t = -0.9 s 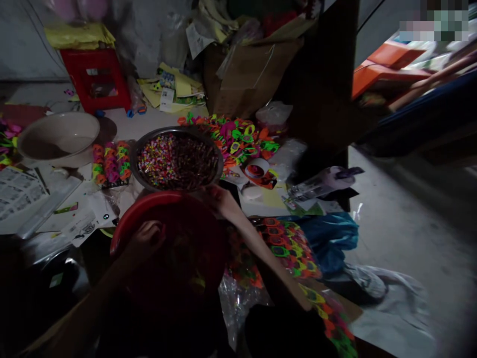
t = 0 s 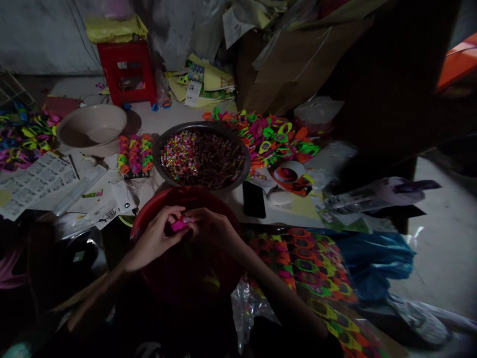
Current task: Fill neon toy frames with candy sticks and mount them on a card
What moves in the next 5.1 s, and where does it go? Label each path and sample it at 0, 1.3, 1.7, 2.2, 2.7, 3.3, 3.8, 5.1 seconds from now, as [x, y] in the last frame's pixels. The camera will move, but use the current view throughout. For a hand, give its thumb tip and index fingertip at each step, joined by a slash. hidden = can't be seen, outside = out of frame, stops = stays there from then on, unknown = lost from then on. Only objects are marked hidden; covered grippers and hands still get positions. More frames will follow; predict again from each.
handful of candy sticks: [189, 221] [188, 225] [190, 225] [298, 173] [221, 216] [195, 227] [192, 227] hidden
left hand: [183, 229]/[183, 211] [177, 229]/[183, 222] [180, 235]/[185, 230] [183, 246]/[185, 233] [180, 225]/[184, 223] [184, 226]/[184, 218] [187, 229]/[190, 217] [180, 217]/[183, 207]
right hand: [191, 225]/[186, 218] [197, 233]/[179, 225] [198, 232]/[183, 227] [278, 166]/[268, 170] [214, 218]/[208, 214] [196, 232]/[189, 225] [202, 230]/[190, 223] unknown

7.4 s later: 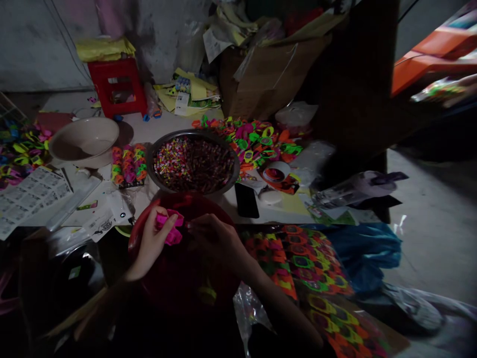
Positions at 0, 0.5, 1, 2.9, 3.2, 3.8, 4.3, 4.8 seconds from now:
handful of candy sticks: [190, 228] [188, 230] [187, 232] hidden hidden hidden [184, 237] hidden
left hand: [174, 216]/[167, 220] [175, 225]/[169, 230] [177, 223]/[170, 222] unknown
right hand: [191, 232]/[191, 228] [191, 234]/[186, 236] [185, 235]/[188, 237] unknown

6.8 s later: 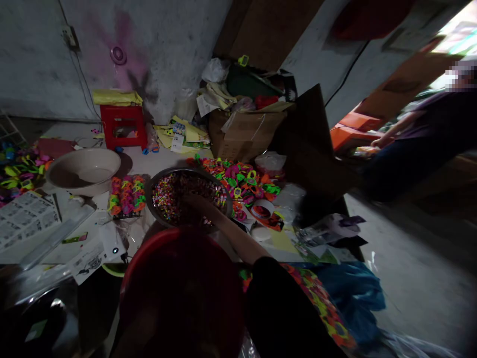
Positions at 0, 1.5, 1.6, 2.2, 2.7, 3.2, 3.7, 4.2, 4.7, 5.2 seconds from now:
handful of candy sticks: hidden hidden hidden hidden hidden hidden [204, 238] [196, 272] [188, 275] [188, 286]
left hand: [175, 313]/[177, 299] [168, 312]/[168, 300] [168, 312]/[168, 300] [168, 315]/[167, 301] [170, 307]/[170, 295] [168, 316]/[166, 302] [176, 295]/[175, 267] [179, 295]/[173, 257] [183, 284]/[178, 273] [172, 288]/[176, 278]

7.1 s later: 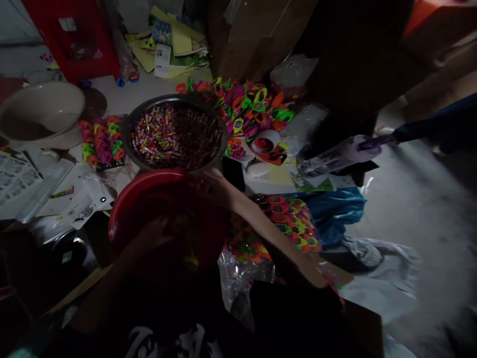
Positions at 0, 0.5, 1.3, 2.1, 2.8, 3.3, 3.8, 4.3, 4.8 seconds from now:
neon pink toy frame: hidden [161, 218] [159, 221] [147, 231] [150, 230] [156, 239] [182, 215] hidden hidden
handful of candy sticks: [204, 185] [176, 210] [169, 217] [163, 227] [164, 233] [168, 232] [212, 189] [248, 154] [200, 199]
left hand: [172, 234]/[173, 222] [169, 225]/[164, 210] [157, 222]/[165, 215] [150, 230]/[153, 227] [158, 229]/[153, 223] [162, 233]/[158, 233] [168, 216]/[168, 207] [173, 223]/[178, 216] [173, 217]/[171, 214]
right hand: [199, 190]/[194, 184] [184, 219]/[174, 207] [180, 225]/[162, 215] [172, 234]/[159, 224] [174, 235]/[159, 231] [181, 233]/[161, 232] [206, 205]/[198, 209] [231, 158]/[235, 150] [189, 208]/[183, 203]

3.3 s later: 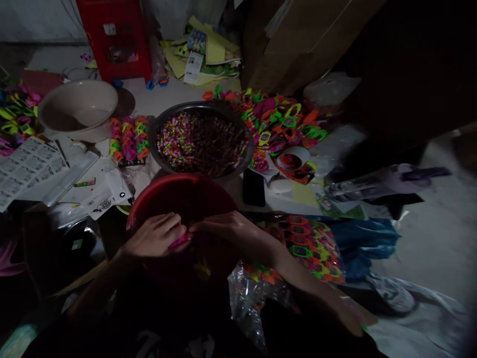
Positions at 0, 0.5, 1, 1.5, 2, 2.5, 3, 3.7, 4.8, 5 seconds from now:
neon pink toy frame: [180, 240] [205, 219] hidden hidden hidden hidden hidden hidden hidden hidden
neon yellow toy frame: hidden hidden hidden [190, 217] [187, 222] [183, 223] [230, 202] hidden hidden hidden
neon orange toy frame: hidden hidden hidden hidden hidden hidden hidden [194, 208] [170, 204] [171, 206]
handful of candy sticks: [192, 235] [241, 198] [282, 167] [227, 207] [204, 224] [195, 227] [267, 205] [251, 199] [194, 213] [194, 214]
left hand: [186, 235]/[180, 235] [187, 219]/[187, 210] [188, 226]/[194, 220] [195, 221]/[193, 217] [192, 225]/[188, 219] [182, 227]/[186, 223] [183, 213]/[183, 204] [196, 217]/[196, 202] [181, 209]/[173, 198] [184, 215]/[173, 201]
right hand: [206, 238]/[186, 234] [232, 214]/[223, 216] [263, 169]/[267, 161] [215, 214]/[208, 208] [209, 229]/[197, 220] [207, 234]/[192, 228] [254, 212]/[246, 209] [235, 198]/[231, 198] [195, 219]/[187, 209] [197, 219]/[188, 210]

